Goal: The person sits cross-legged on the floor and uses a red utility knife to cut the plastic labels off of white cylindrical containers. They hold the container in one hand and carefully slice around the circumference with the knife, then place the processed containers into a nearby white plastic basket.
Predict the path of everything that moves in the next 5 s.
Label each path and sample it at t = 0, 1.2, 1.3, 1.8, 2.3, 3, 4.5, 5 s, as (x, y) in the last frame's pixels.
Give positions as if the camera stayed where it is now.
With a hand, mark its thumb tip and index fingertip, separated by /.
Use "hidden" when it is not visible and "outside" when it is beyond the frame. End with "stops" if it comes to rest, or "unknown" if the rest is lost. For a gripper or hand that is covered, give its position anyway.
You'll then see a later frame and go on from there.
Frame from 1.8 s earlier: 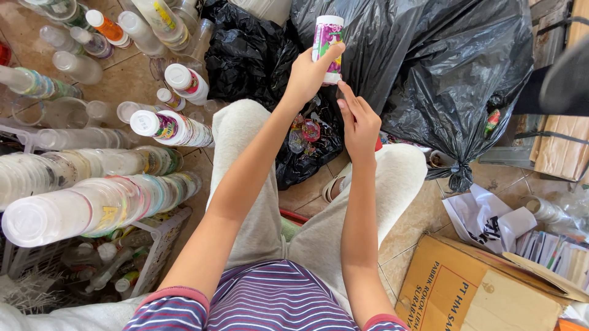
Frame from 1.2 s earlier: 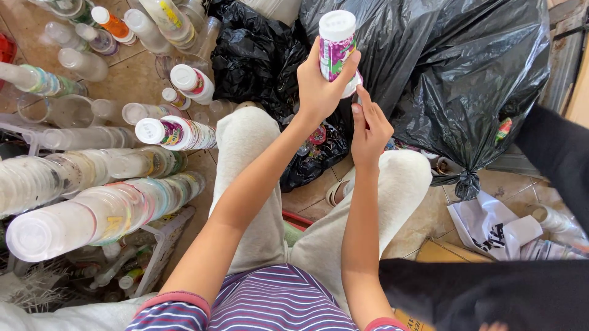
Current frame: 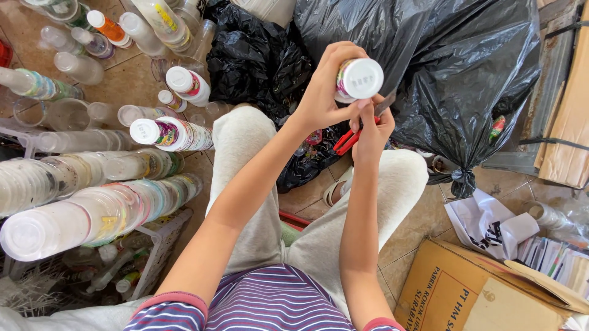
white plastic cup with purple label: (355, 81) (351, 84) (352, 80) (342, 77) (355, 96) (338, 81) (343, 85) (348, 90)
red utility knife: (361, 127) (377, 123) (383, 120) (371, 121) (370, 123) (368, 125) hidden hidden
left hand: (369, 100)/(363, 57) (368, 107)/(365, 62) (365, 99)/(362, 52) (364, 84)/(352, 65) (376, 96)/(370, 89) (353, 71)/(340, 61) (353, 71)/(339, 62) (359, 82)/(349, 66)
right hand: (367, 100)/(365, 91) (371, 97)/(375, 93) (374, 90)/(377, 86) (362, 90)/(364, 91) (373, 95)/(367, 96) (363, 102)/(357, 103) (385, 106)/(385, 84) (385, 103)/(375, 82)

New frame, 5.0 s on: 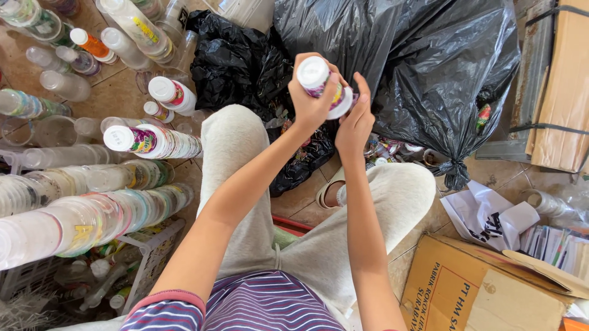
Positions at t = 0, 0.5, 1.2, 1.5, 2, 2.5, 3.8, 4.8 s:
white plastic cup with purple label: (324, 86) (323, 89) (327, 76) (323, 78) (302, 62) (309, 64) (318, 68) (307, 70)
left hand: (335, 78)/(322, 62) (337, 84)/(329, 65) (339, 76)/(321, 49) (335, 74)/(318, 52) (313, 47)/(294, 32) (326, 53)/(305, 34) (328, 57)/(305, 32) (319, 55)/(300, 37)
right hand: (364, 97)/(354, 78) (363, 95)/(349, 77) (359, 85)/(356, 69) (354, 82)/(350, 66) (350, 88)/(342, 73) (349, 89)/(341, 74) (359, 89)/(353, 70) (333, 92)/(333, 85)

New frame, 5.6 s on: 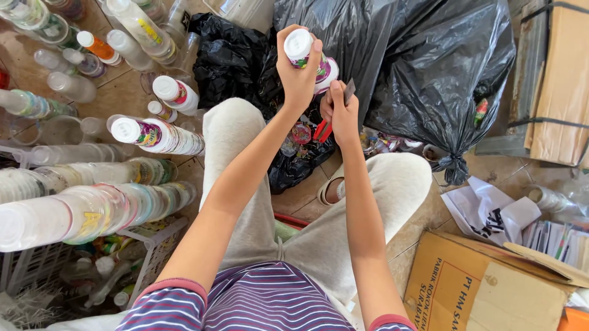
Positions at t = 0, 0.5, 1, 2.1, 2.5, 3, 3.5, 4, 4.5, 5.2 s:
white plastic cup with purple label: (310, 61) (294, 58) (298, 67) (286, 55) (271, 45) (279, 62) (275, 56) (280, 58) (285, 56) (291, 55)
red utility knife: (333, 113) (325, 111) (326, 109) (341, 91) (339, 82) (332, 90) (326, 93) (329, 97) hidden hidden
left hand: (319, 45)/(304, 32) (308, 51)/(285, 31) (310, 57)/(289, 38) (276, 24)/(283, 19) (273, 28)/(272, 12) (262, 41)/(263, 36) (262, 38)/(259, 37) (268, 39)/(267, 37) (280, 42)/(281, 37) (284, 36)/(285, 29)
right hand: (334, 84)/(331, 102) (322, 84)/(316, 85) (316, 92)/(314, 102) (326, 75)/(324, 87) (318, 80)/(320, 74) (329, 68)/(310, 49) (325, 67)/(311, 44) (327, 64)/(316, 41) (324, 58)/(318, 30) (328, 64)/(319, 53)

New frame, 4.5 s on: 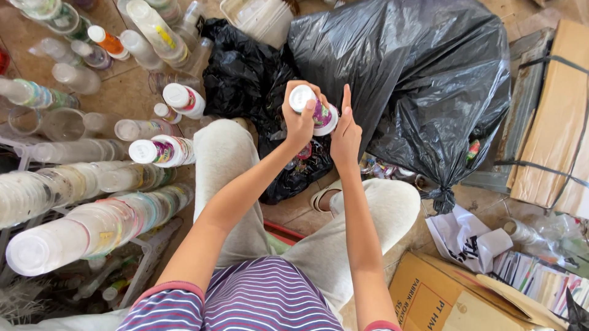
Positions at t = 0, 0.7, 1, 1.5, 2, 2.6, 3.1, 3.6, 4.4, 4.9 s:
white plastic cup with purple label: (313, 109) (319, 109) (315, 93) (311, 106) (314, 110) (314, 109) (318, 108) (315, 108) (312, 102) (306, 106)
left hand: (312, 99)/(310, 90) (316, 95)/(316, 83) (306, 83)/(315, 68) (316, 98)/(310, 84) (321, 97)/(314, 89) (317, 92)/(312, 86) (331, 101)/(320, 89) (325, 92)/(317, 84) (316, 81)/(310, 78) (320, 89)/(302, 95)
right hand: (347, 112)/(345, 85) (349, 115)/(340, 100) (347, 120)/(351, 97) (342, 122)/(348, 98) (336, 123)/(343, 99) (337, 118)/(346, 98) (336, 117)/(338, 99) (339, 119)/(341, 96) (341, 116)/(341, 97) (325, 113)/(327, 109)

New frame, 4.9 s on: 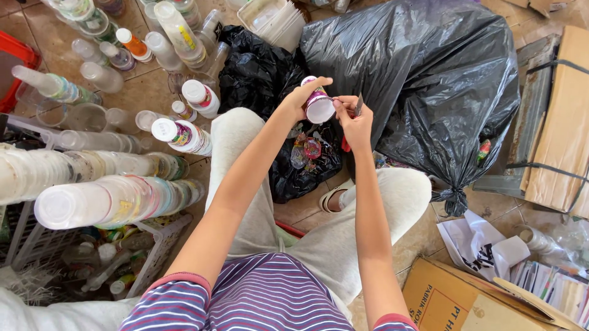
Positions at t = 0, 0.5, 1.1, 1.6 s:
white plastic cup with purple label: (317, 99) (328, 112) (327, 86) (330, 78)
red utility knife: (352, 124) (358, 125) (368, 126) (362, 123)
left hand: (331, 81)/(313, 90) (334, 96)/(332, 101) (317, 67)/(318, 73) (333, 68)/(326, 64)
right hand: (335, 103)/(337, 99) (345, 103)/(346, 106) (350, 102)/(359, 98) (347, 98)/(350, 99)

